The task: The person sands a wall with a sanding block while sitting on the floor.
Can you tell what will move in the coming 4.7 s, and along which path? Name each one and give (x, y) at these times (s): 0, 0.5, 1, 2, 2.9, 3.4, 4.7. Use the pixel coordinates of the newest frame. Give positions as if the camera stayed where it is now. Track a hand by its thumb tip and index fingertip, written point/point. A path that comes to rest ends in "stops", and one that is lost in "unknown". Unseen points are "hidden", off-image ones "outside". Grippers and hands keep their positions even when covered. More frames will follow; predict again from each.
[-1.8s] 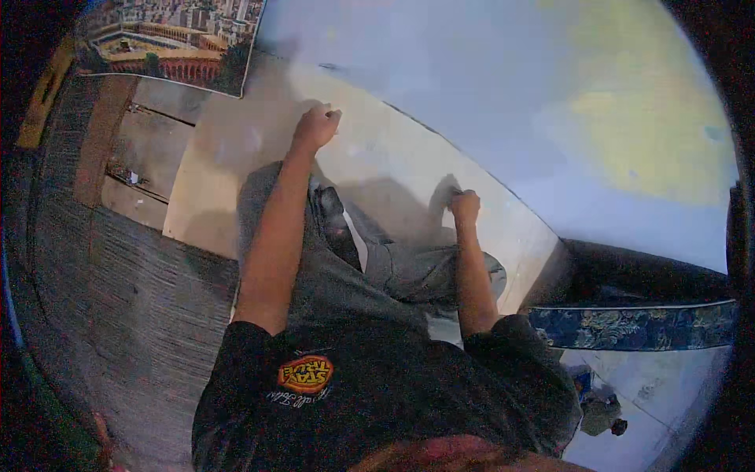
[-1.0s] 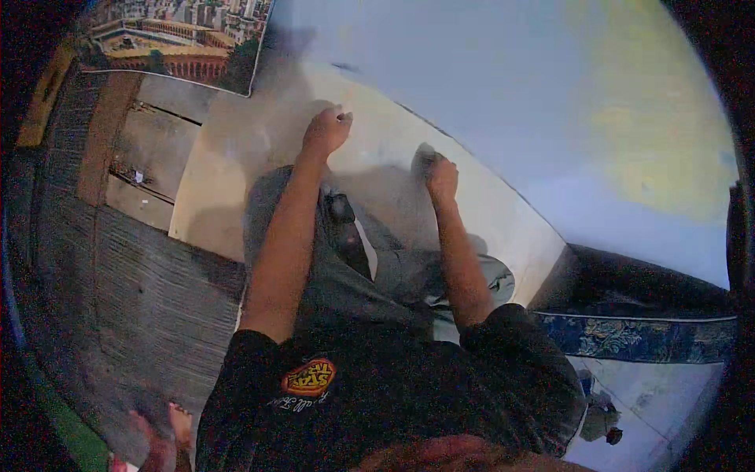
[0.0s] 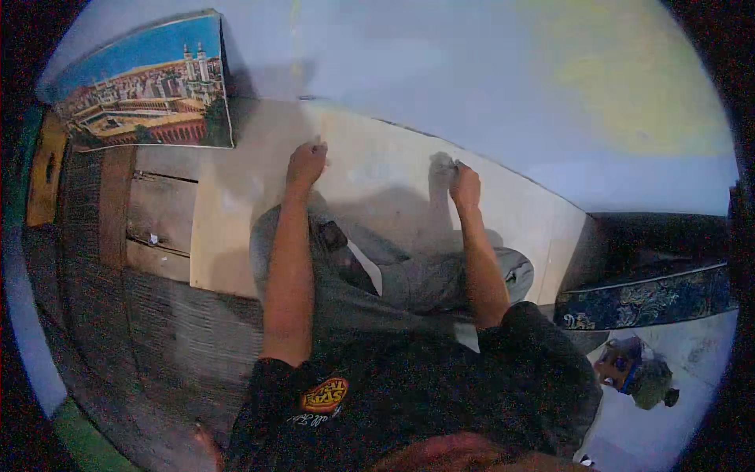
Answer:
gray-white sanding block: (445, 166) (401, 166) (405, 175) (509, 181) (453, 187) (452, 195) (417, 208)
left hand: (324, 145)/(319, 150) (317, 148)/(312, 153) (315, 150)/(312, 155) (308, 156)/(305, 159) (304, 160)/(305, 166) (366, 187)/(357, 178) (426, 205)/(419, 201)
right hand: (450, 171)/(451, 162) (410, 173)/(410, 172) (417, 183)/(419, 182) (509, 181)/(510, 181) (453, 192)/(455, 188) (451, 201)/(452, 193) (425, 208)/(419, 201)

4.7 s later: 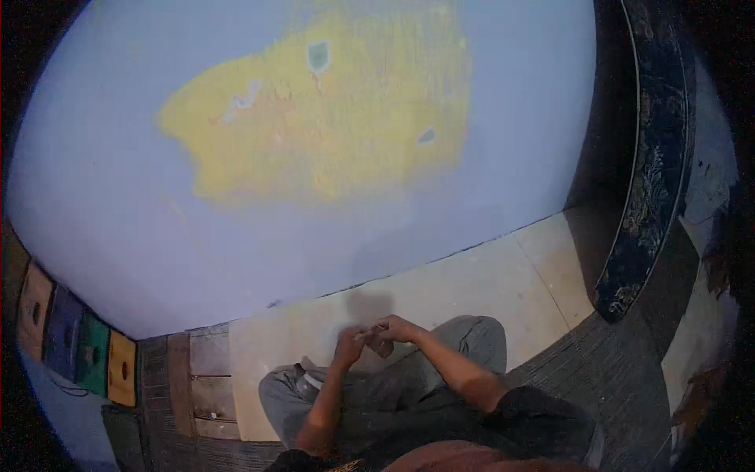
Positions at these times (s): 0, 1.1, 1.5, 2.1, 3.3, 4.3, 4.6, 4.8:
gray-white sanding block: (377, 337) (381, 79) (410, 114) (327, 174) (413, 89) (363, 196) (407, 134) (432, 128)
left hand: (377, 332)/(376, 332) (372, 325)/(371, 325) (377, 328)/(374, 327) (377, 333)/(374, 335) (388, 340)/(382, 340) (389, 342)/(382, 343) (388, 338)/(381, 341) (395, 338)/(388, 342)
right hand: (384, 334)/(382, 332) (391, 100)/(377, 71) (435, 124)/(409, 113) (356, 174)/(325, 171) (410, 115)/(405, 89) (382, 204)/(359, 190) (413, 154)/(396, 136) (419, 152)/(414, 138)

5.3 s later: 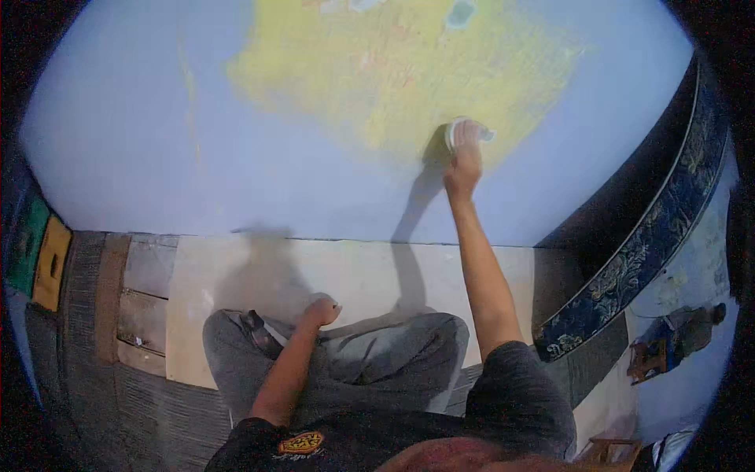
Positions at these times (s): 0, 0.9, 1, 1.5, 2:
gray-white sanding block: (467, 133) (329, 293) (324, 291) (310, 294) outside
left hand: (338, 306)/(330, 307) (310, 271)/(327, 276) (305, 275)/(326, 278) (303, 286)/(310, 285) outside
right hand: (444, 147)/(448, 124) (334, 288)/(326, 280) (330, 291)/(323, 281) (321, 289)/(320, 280) (321, 297)/(321, 285)

